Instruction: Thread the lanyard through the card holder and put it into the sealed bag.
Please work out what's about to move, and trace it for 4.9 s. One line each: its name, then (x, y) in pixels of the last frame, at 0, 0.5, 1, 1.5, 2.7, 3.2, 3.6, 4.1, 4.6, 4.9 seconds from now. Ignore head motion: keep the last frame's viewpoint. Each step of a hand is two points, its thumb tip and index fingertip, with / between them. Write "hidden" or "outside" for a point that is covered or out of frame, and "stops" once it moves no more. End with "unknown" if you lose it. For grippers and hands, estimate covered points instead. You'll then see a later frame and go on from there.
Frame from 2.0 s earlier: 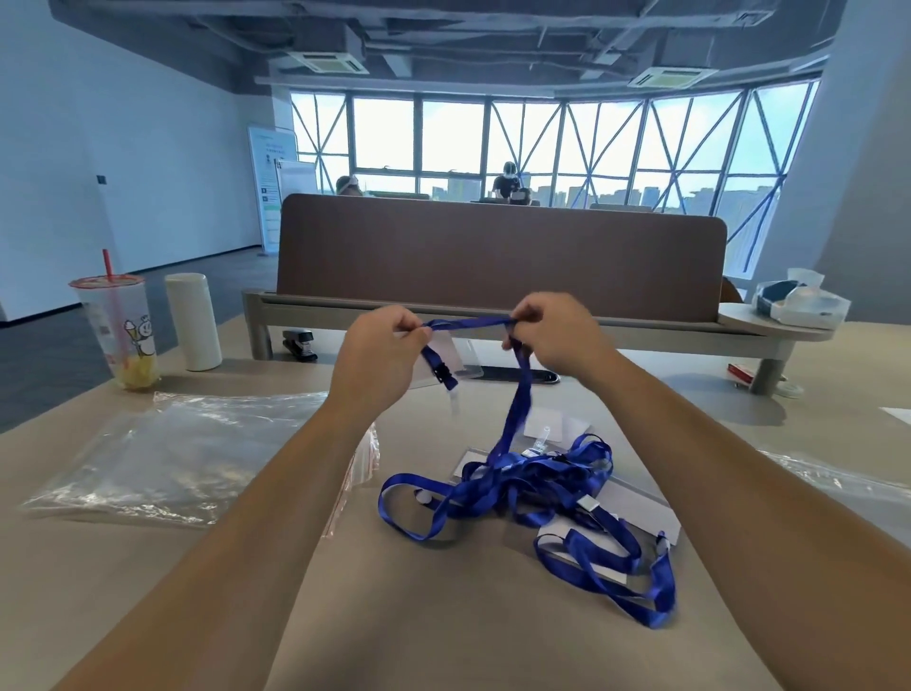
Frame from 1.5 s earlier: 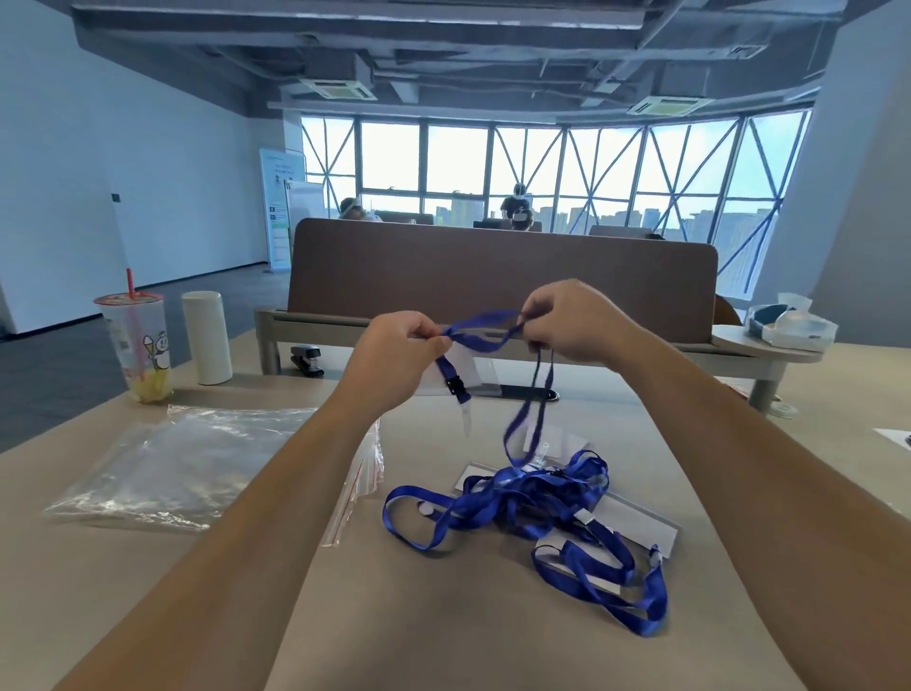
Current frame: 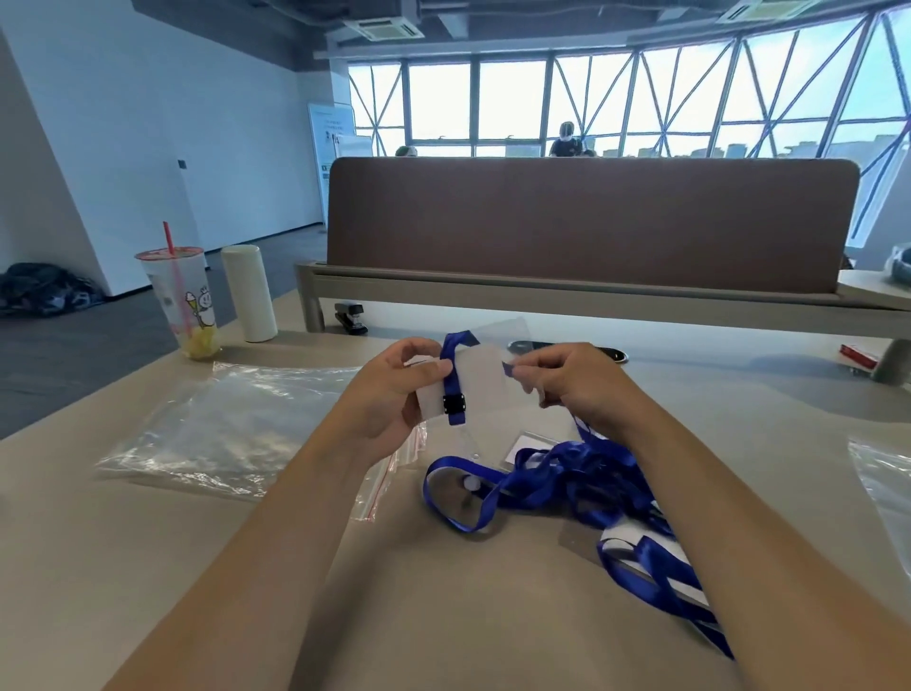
blue lanyard with black buckle: (455, 368) (429, 378) (481, 392) (488, 400) (451, 383) (475, 398) (471, 413) (468, 390) (429, 381) (445, 396)
clear card holder with white card: (478, 379) (433, 356) (460, 379) (514, 434) (431, 377) (479, 399) (485, 418) (486, 385) (450, 372) (459, 390)
left hand: (450, 368)/(447, 351) (405, 347)/(397, 340) (444, 356)/(433, 343) (481, 392)/(489, 381) (431, 357)/(424, 347) (468, 401)/(458, 361) (469, 405)/(454, 370) (465, 374)/(461, 346) (414, 361)/(404, 342) (391, 433)/(386, 445)
right hand: (511, 366)/(503, 371) (476, 399)/(464, 396) (513, 361)/(496, 350) (510, 352)/(508, 353) (475, 416)/(456, 406) (479, 390)/(476, 386) (481, 385)/(482, 386) (487, 356)/(485, 344) (451, 343)/(444, 332) (460, 356)/(454, 351)

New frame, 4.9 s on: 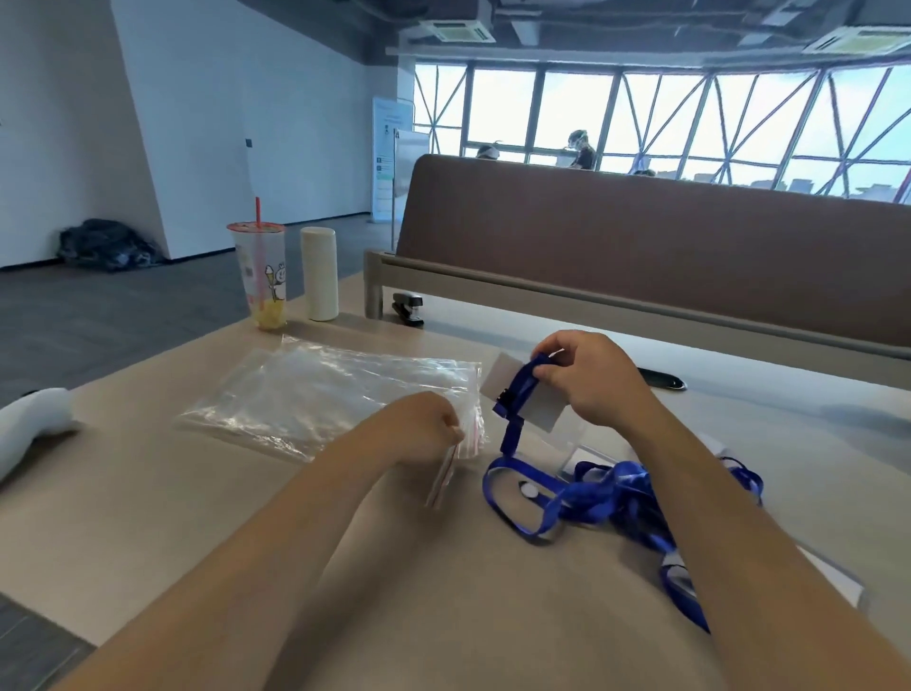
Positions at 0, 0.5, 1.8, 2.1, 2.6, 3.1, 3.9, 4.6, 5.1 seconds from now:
blue lanyard with black buckle: (515, 399) (512, 410) (559, 367) (556, 353) (546, 367) (550, 375) (552, 397) (534, 384) (521, 412)
clear card holder with white card: (530, 395) (525, 410) (576, 365) (574, 349) (566, 365) (570, 376) (576, 405) (548, 394) (515, 424)
clear zip bag: (339, 403) (345, 405) (359, 394) (357, 395) (358, 396) (371, 399) (500, 399) (514, 406) (514, 403)
left hand: (456, 427)/(448, 437) (472, 462)/(441, 469) (497, 384)/(497, 369) (505, 404)/(504, 391) (508, 398)/(505, 388) (496, 393)/(498, 376) (488, 374)/(502, 367) (512, 389)/(523, 384) (492, 371)/(504, 370)
right hand: (536, 361)/(530, 355) (527, 378)/(524, 369) (578, 322)/(577, 316) (582, 309)/(583, 302) (574, 327)/(573, 322) (579, 338)/(582, 331) (569, 370)/(569, 351) (549, 352)/(552, 346) (565, 349)/(562, 343)

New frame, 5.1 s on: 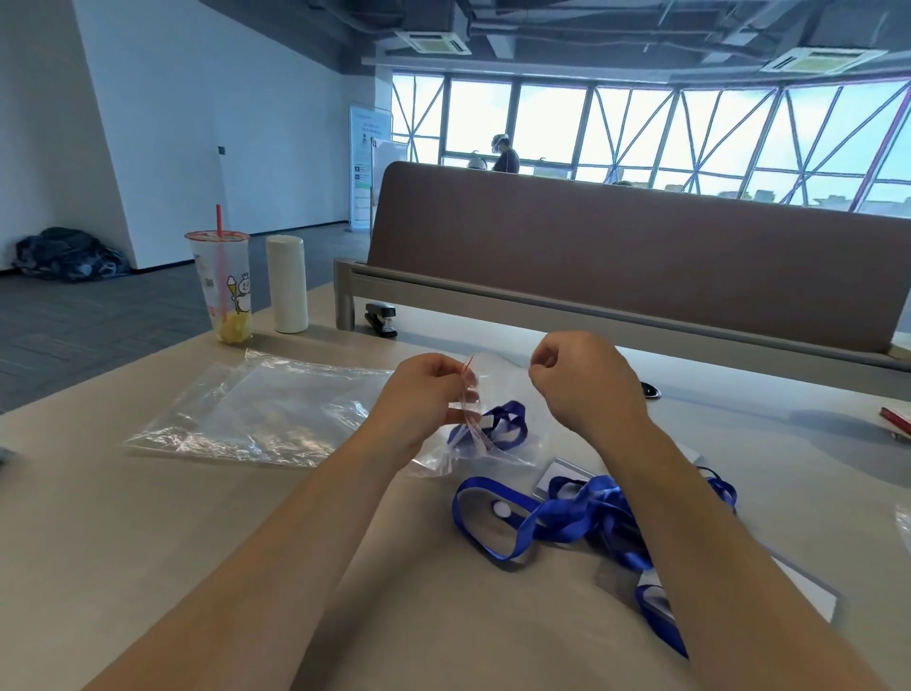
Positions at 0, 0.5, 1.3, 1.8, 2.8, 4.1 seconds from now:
blue lanyard with black buckle: (492, 426) (487, 435) (466, 399) (470, 418) (486, 436) (485, 437)
clear card holder with white card: (487, 439) (488, 446) (472, 406) (473, 421) (490, 441) (488, 443)
clear zip bag: (484, 417) (488, 426) (484, 368) (480, 392) (484, 417) (484, 420)
left hand: (462, 384)/(475, 382) (464, 388)/(472, 386) (434, 309)/(426, 319) (447, 343)/(445, 349) (454, 365)/(458, 372) (456, 365)/(455, 372)
right hand: (536, 359)/(533, 354) (535, 369)/(520, 371) (577, 314)/(555, 319) (545, 365)/(542, 334) (492, 378)/(484, 377) (480, 379)/(478, 382)

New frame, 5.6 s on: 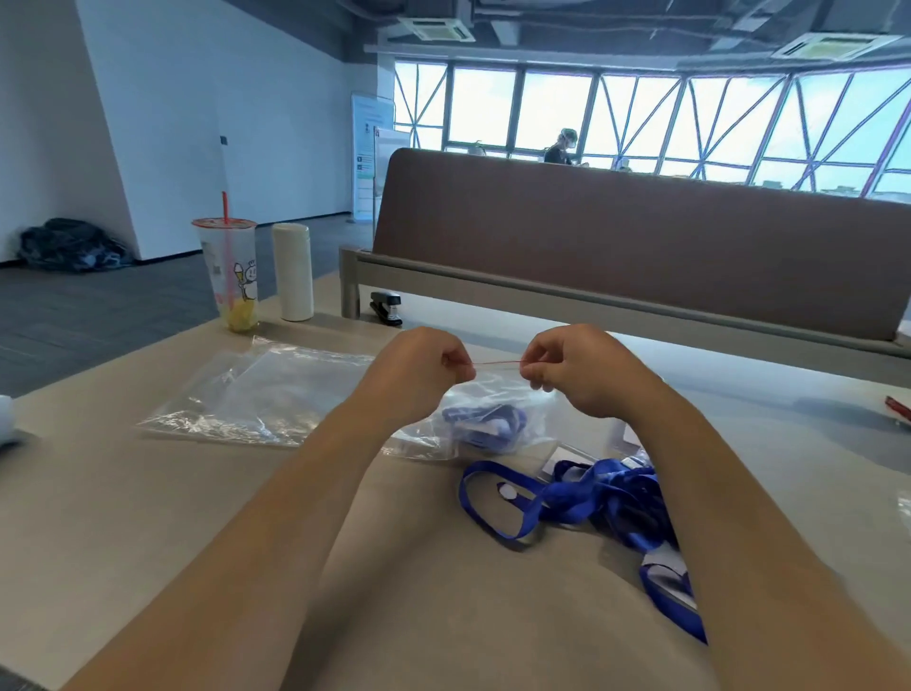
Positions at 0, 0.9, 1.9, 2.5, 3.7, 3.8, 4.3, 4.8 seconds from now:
blue lanyard with black buckle: (484, 425) (504, 428) (504, 410) (560, 363) hidden hidden outside outside
clear card holder with white card: (487, 429) (503, 430) (502, 415) (542, 395) outside outside outside outside
clear zip bag: (491, 409) (510, 403) (500, 368) (554, 295) outside outside outside outside
left hand: (465, 363)/(466, 369) (475, 363)/(488, 373) (410, 313)/(421, 312) (466, 160)/(475, 158) outside outside outside outside
right hand: (521, 367)/(519, 372) (554, 355)/(553, 361) (594, 311)/(585, 315) (673, 171)/(671, 168) unknown

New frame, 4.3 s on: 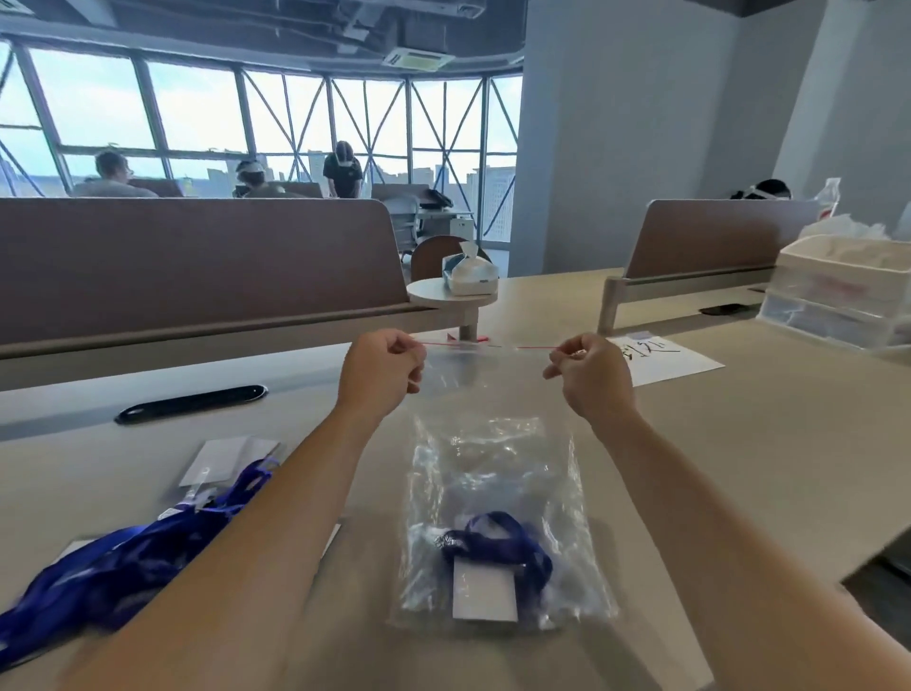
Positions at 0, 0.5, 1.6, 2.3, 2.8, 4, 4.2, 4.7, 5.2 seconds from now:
blue lanyard with black buckle: (495, 553) (500, 555) (501, 517) stops
clear card holder with white card: (484, 587) (490, 587) (502, 556) (502, 556) (502, 556) hidden hidden hidden hidden
clear zip bag: (495, 492) (497, 519) (467, 488) stops
clear card holder with white card: (98, 550) (98, 550) (98, 550) (93, 551) (89, 553) (20, 498) outside (18, 527) outside
blue lanyard with white clip: hidden hidden hidden hidden hidden (35, 584) (35, 584) (19, 621) outside
left hand: (418, 347)/(423, 353) (419, 410)/(419, 420) (388, 408)/(378, 410) (82, 514)/(80, 511) (46, 589)/(21, 594) outside outside outside outside
right hand: (555, 348)/(556, 355) (537, 412)/(536, 417) (471, 394)/(476, 402) (162, 502)/(183, 494) (60, 570)/(107, 540) (14, 477)/(33, 452) (40, 531)/(58, 524) (81, 580)/(97, 559) (30, 479)/(20, 479)

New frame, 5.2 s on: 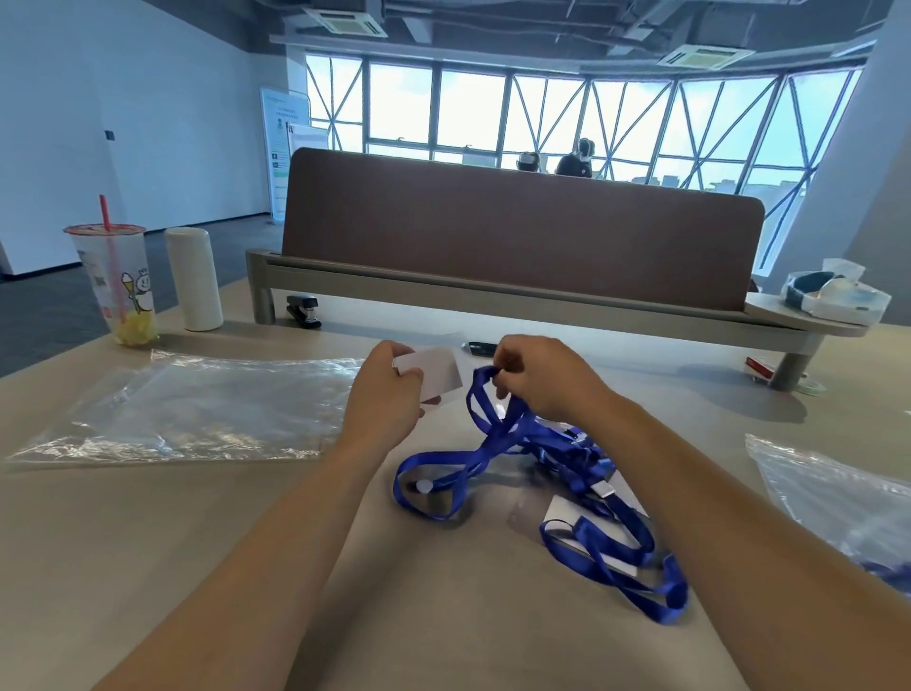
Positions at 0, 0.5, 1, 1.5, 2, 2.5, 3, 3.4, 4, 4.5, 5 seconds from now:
clear card holder with white card: (434, 373) (451, 364) (454, 346) (469, 334) (481, 346) (515, 277) (505, 320) (473, 330) (470, 388) (488, 410) (494, 423)
blue lanyard with white clip: (498, 413) (508, 391) (527, 363) (527, 345) (516, 347) (544, 308) (563, 284) (546, 407) (470, 415) (481, 435) (477, 434)
left hand: (409, 366)/(411, 347) (424, 359)/(424, 341) (435, 345)/(427, 311) (509, 335)/(485, 330) (473, 332)/(483, 329) (492, 276)/(504, 272) (477, 316)/(491, 300) (446, 325)/(458, 278) (436, 367)/(455, 364) (452, 369)/(472, 378) (470, 382)/(472, 384)
right hand: (497, 372)/(495, 370) (498, 359)/(504, 351) (527, 276)/(524, 280) (514, 257)/(509, 254) (543, 332)/(541, 332) (555, 324)/(537, 329) (582, 250)/(566, 254) (533, 353)/(529, 354) (485, 362)/(483, 360) (479, 365)/(476, 365) (460, 366)/(464, 333)

